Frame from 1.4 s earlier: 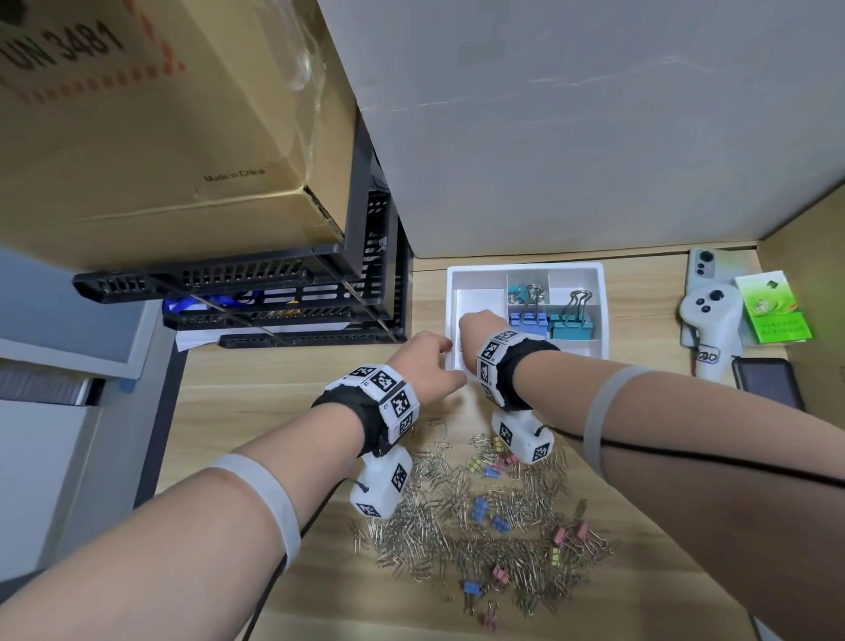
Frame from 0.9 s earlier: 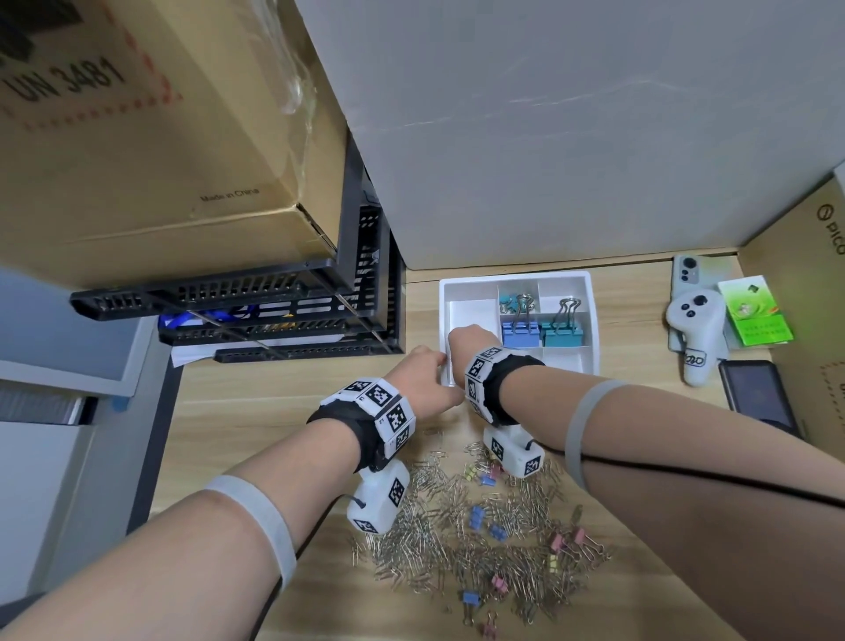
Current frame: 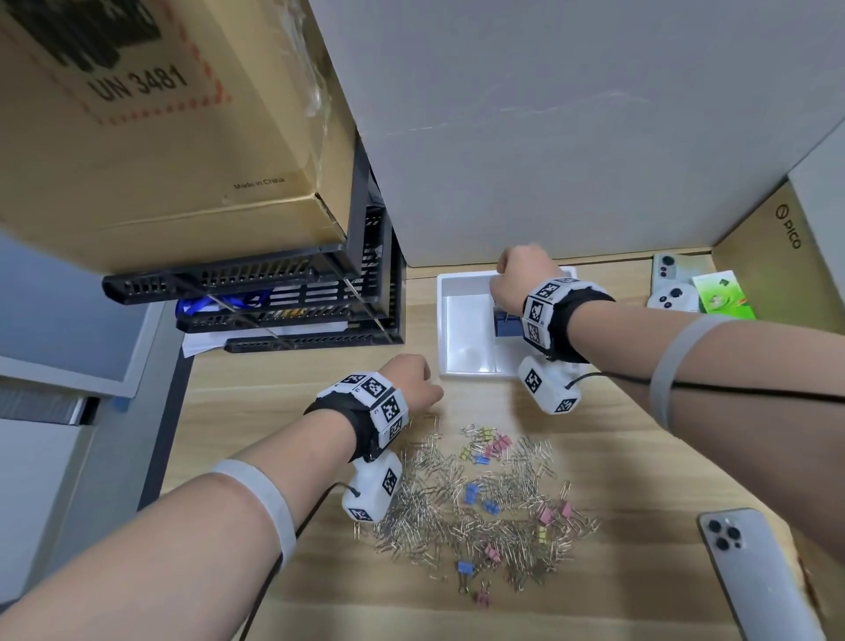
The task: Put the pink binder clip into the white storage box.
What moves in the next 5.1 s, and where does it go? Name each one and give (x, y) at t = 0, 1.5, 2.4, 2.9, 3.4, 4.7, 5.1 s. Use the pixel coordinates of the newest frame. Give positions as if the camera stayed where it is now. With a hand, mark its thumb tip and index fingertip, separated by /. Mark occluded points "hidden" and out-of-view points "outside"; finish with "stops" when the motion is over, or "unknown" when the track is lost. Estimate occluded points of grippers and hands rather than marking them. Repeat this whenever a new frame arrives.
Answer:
left hand: (433, 387)/(428, 385) (498, 465)/(503, 453) (459, 463)/(465, 467) (451, 486)/(453, 482) (473, 537)/(473, 529) (481, 504)/(470, 521) (459, 512)/(439, 543)
right hand: (509, 282)/(504, 282) (579, 484)/(576, 482) (571, 517)/(575, 513) (570, 522)/(566, 513) (566, 492)/(558, 510) (518, 494)/(522, 525) (481, 585)/(497, 573)

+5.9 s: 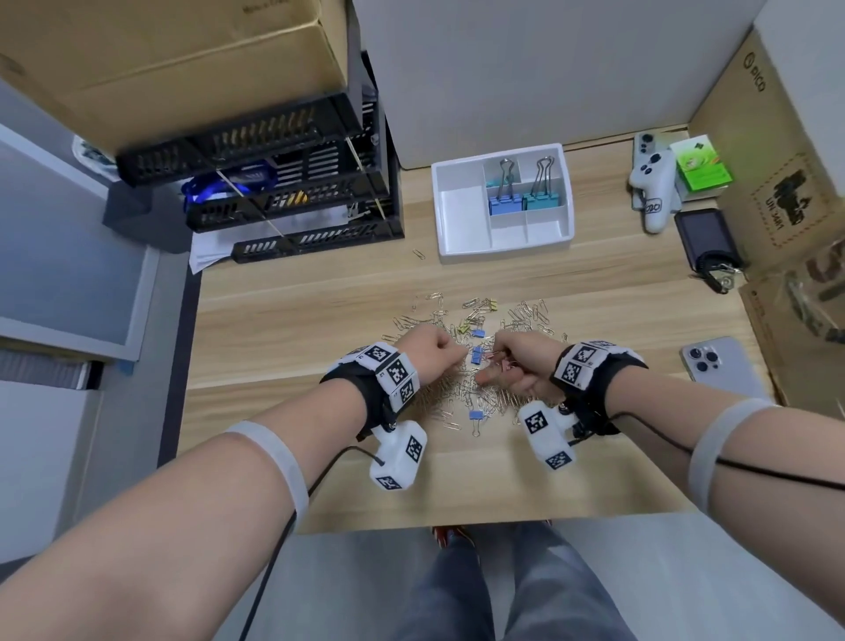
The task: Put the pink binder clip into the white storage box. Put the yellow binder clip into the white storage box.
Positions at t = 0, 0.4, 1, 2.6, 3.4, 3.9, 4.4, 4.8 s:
small pink binder clips: hidden (501, 346) (526, 309) hidden (534, 175) stops
small yellow binder clips: (486, 305) (486, 305) (486, 305) (486, 305) (486, 305) (486, 305) (512, 316) (536, 325)
left hand: (466, 349)/(450, 370) (495, 314)/(494, 337) (502, 261)/(512, 250) (456, 206)/(438, 210) (451, 231)/(443, 250) (455, 324)/(460, 313) (465, 330)/(463, 329) (456, 326)/(452, 320)
right hand: (498, 357)/(502, 354) (495, 344)/(491, 350) (503, 286)/(499, 296) (521, 143)/(522, 150) (557, 130)/(552, 132) (509, 281)/(497, 274) (499, 312)/(504, 310) (536, 324)/(527, 329)

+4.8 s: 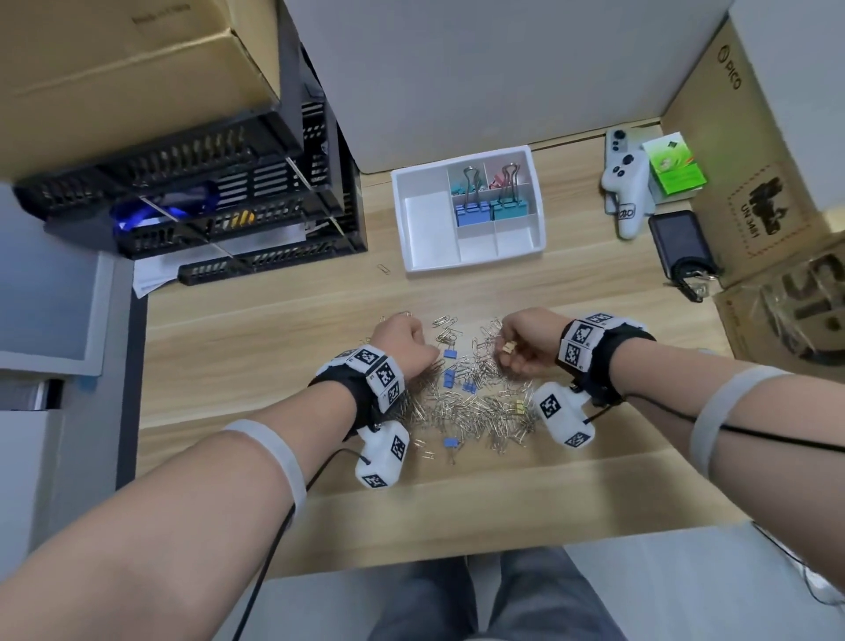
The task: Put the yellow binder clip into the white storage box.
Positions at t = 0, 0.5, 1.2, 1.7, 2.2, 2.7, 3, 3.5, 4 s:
small yellow binder clips: (508, 348) hidden hidden hidden (501, 397) (500, 381) hidden hidden hidden
left hand: (424, 351)/(419, 348) (414, 366)/(416, 385) (417, 381)/(411, 393) (440, 414)/(430, 433) (466, 385)/(479, 388) (477, 365)/(491, 361) (441, 423)/(441, 420) (450, 441)/(452, 433) (462, 432)/(448, 425)
right hand: (508, 346)/(499, 353) (519, 403)/(516, 384) (508, 427)/(521, 405) (508, 421)/(524, 412) (506, 388)/(490, 397) (478, 359)/(485, 381) (489, 363)/(486, 366) (470, 383)/(475, 386) (477, 372)/(487, 376)

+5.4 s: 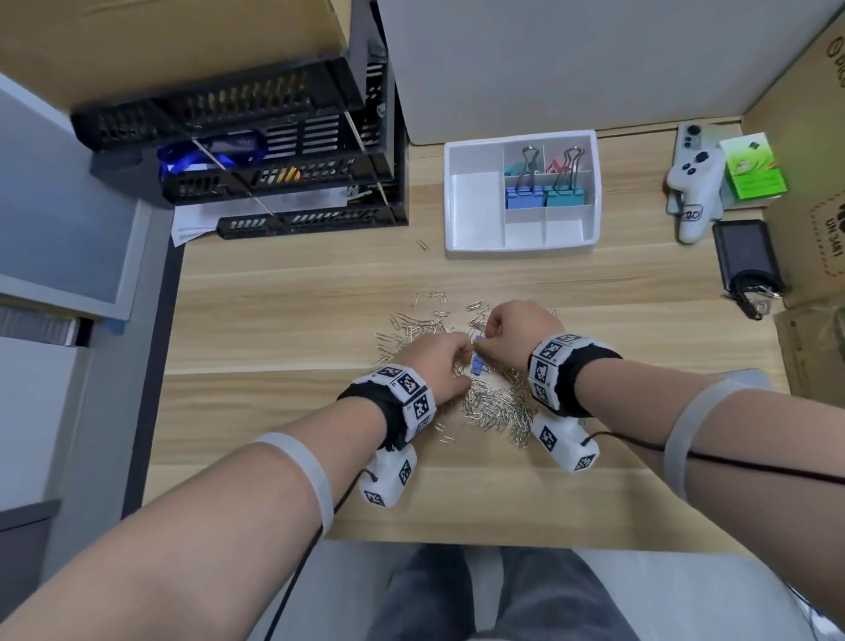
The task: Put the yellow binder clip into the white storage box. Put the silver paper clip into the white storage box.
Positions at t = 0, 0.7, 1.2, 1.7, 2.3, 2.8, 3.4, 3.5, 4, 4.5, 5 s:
small blue binder clips: (475, 362) (471, 340) (468, 326) (489, 276) hidden hidden (527, 233) stops
left hand: (469, 379)/(467, 362) (493, 363)/(492, 363) (468, 323)/(472, 325) (496, 260)/(501, 279) (525, 223)/(524, 229) (529, 230)/(531, 227) (528, 231)/(526, 227) (523, 231)/(519, 227) (462, 235)/(457, 239) (438, 269)/(436, 244) (441, 286)/(437, 277)
right hand: (477, 342)/(491, 340) (512, 350)/(526, 348) (499, 319)/(526, 312) (495, 286)/(508, 281) (576, 214)/(560, 214) (575, 219)/(562, 217) (529, 271)/(540, 266) (542, 271)/(543, 273) (572, 221)/(560, 217) (597, 254)/(584, 257) (528, 276)/(515, 280)

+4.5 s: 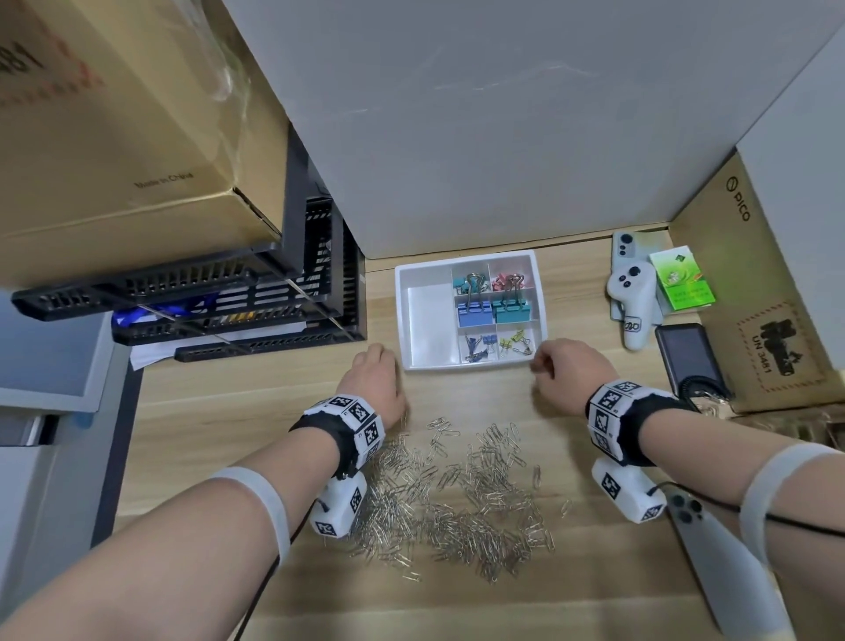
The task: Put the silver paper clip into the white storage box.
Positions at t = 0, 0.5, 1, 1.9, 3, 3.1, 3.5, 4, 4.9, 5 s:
pile of silver paper clips: (453, 505) (453, 505) (434, 513) (374, 527) (447, 524) (446, 526) (445, 526) (452, 537) stops
left hand: (396, 391)/(394, 363) (400, 407)/(396, 395) (395, 474)/(395, 454) (355, 549)/(323, 506) (390, 526)/(394, 488) (399, 534)/(409, 491) (411, 500)/(402, 459) (416, 517)/(426, 484) (390, 559)/(366, 505) (364, 595)/(349, 548)
right hand: (548, 372)/(536, 373) (483, 400)/(471, 402) (415, 467)/(402, 432) (350, 534)/(336, 494) (481, 503)/(463, 446) (477, 516)/(453, 465) (468, 482)/(453, 434) (477, 481)/(459, 467) (512, 560)/(530, 467) (540, 598)/(548, 478)

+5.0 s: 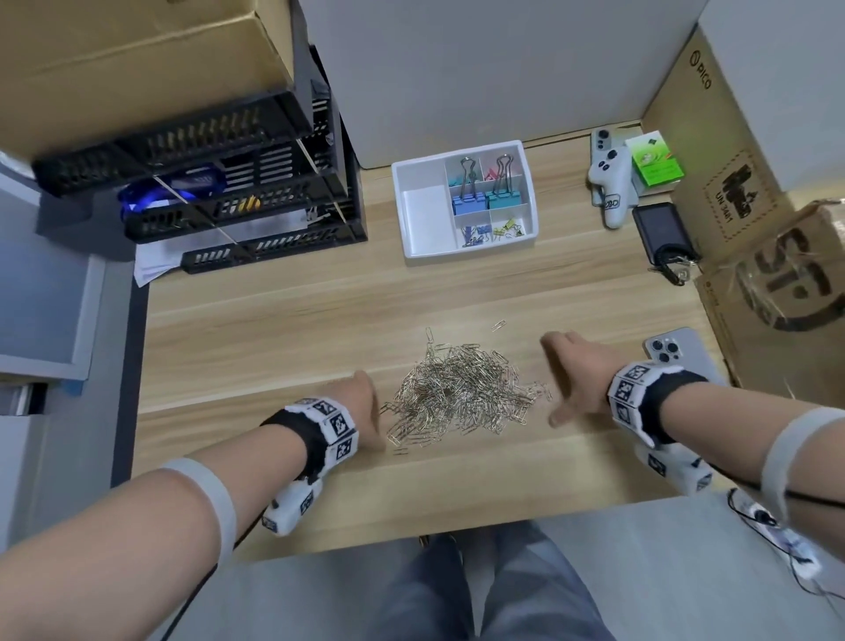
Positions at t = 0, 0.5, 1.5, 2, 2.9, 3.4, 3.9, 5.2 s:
white storage box: (465, 201) (465, 201) (465, 201) (464, 199) (388, 286) (308, 394) (304, 395) (336, 381)
left hand: (385, 443)/(368, 411) (427, 437)/(413, 405) (411, 267)/(377, 247) (418, 241)/(406, 228) (323, 281)/(314, 279) (243, 385)/(248, 386) (232, 414)/(237, 418) (289, 406)/(287, 412)
right hand: (542, 425)/(543, 337) (488, 414)/(489, 350) (521, 225)/(535, 220) (530, 220)/(528, 222) (470, 273)/(468, 278) (372, 334)/(369, 340) (394, 338)/(388, 314) (456, 382)/(447, 369)

